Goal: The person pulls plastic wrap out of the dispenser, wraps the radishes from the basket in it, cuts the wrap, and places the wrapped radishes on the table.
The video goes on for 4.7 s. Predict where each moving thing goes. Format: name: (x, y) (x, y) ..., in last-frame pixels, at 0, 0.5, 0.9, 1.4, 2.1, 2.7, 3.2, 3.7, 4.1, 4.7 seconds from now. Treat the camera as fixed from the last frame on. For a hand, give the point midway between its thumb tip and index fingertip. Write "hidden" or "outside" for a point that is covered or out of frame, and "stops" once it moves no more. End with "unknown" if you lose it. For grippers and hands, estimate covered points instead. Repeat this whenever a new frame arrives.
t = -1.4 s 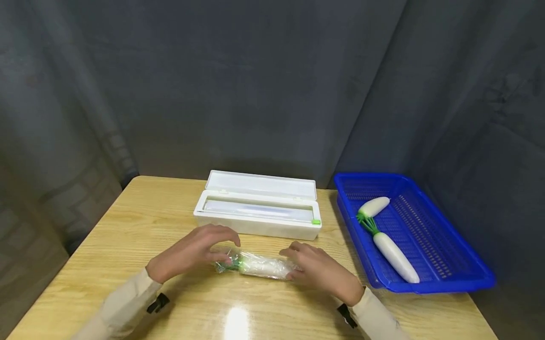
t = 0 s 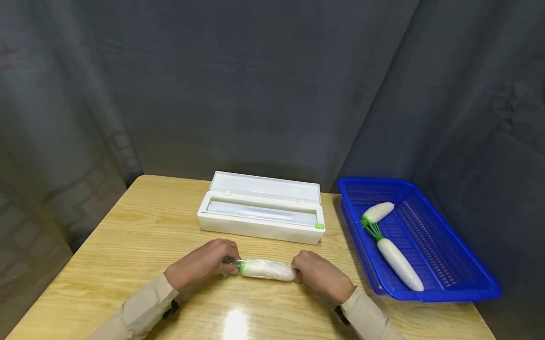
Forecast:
plastic-wrapped white radish: (258, 269) (258, 271) (258, 275) (258, 277) (258, 273) (258, 275) (259, 276) (259, 272) (253, 272) (239, 251)
left hand: (239, 275) (239, 274) (240, 277) (238, 283) (225, 277) (227, 277) (249, 279) (249, 273) (252, 276) (238, 256)
right hand: (306, 281) (296, 282) (301, 288) (302, 288) (302, 290) (302, 290) (303, 288) (302, 281) (294, 277) (287, 259)

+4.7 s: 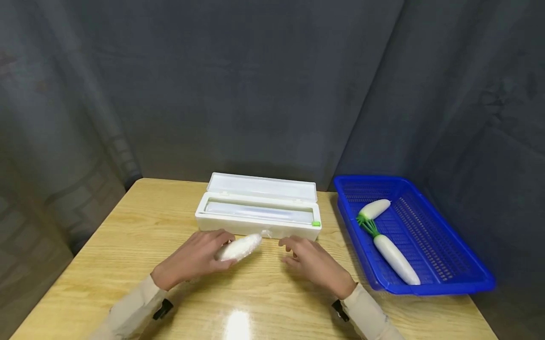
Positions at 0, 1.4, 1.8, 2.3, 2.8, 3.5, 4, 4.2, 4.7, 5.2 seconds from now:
plastic-wrapped white radish: (236, 250) (166, 221) (167, 223) (168, 224) (168, 225) (166, 223) stops
left hand: (235, 255) (166, 221) (166, 226) (167, 229) (168, 227) (206, 211) (218, 213) stops
right hand: (284, 257) (321, 235) (317, 231) (312, 227) (308, 225) (303, 224) (304, 224) (305, 223) stops

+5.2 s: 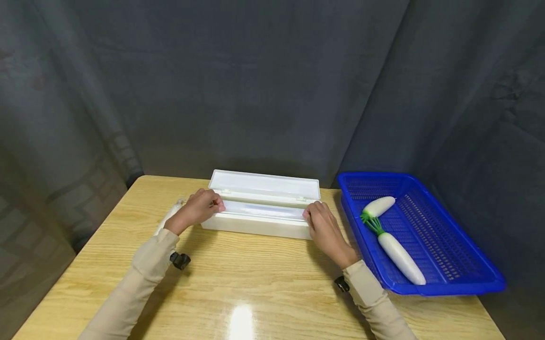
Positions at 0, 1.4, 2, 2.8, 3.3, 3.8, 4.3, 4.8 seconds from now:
left hand: (224, 211) (222, 212) (222, 205) (219, 201) (217, 199) (215, 197) stops
right hand: (309, 218) (309, 219) (308, 213) (309, 208) (312, 206) stops

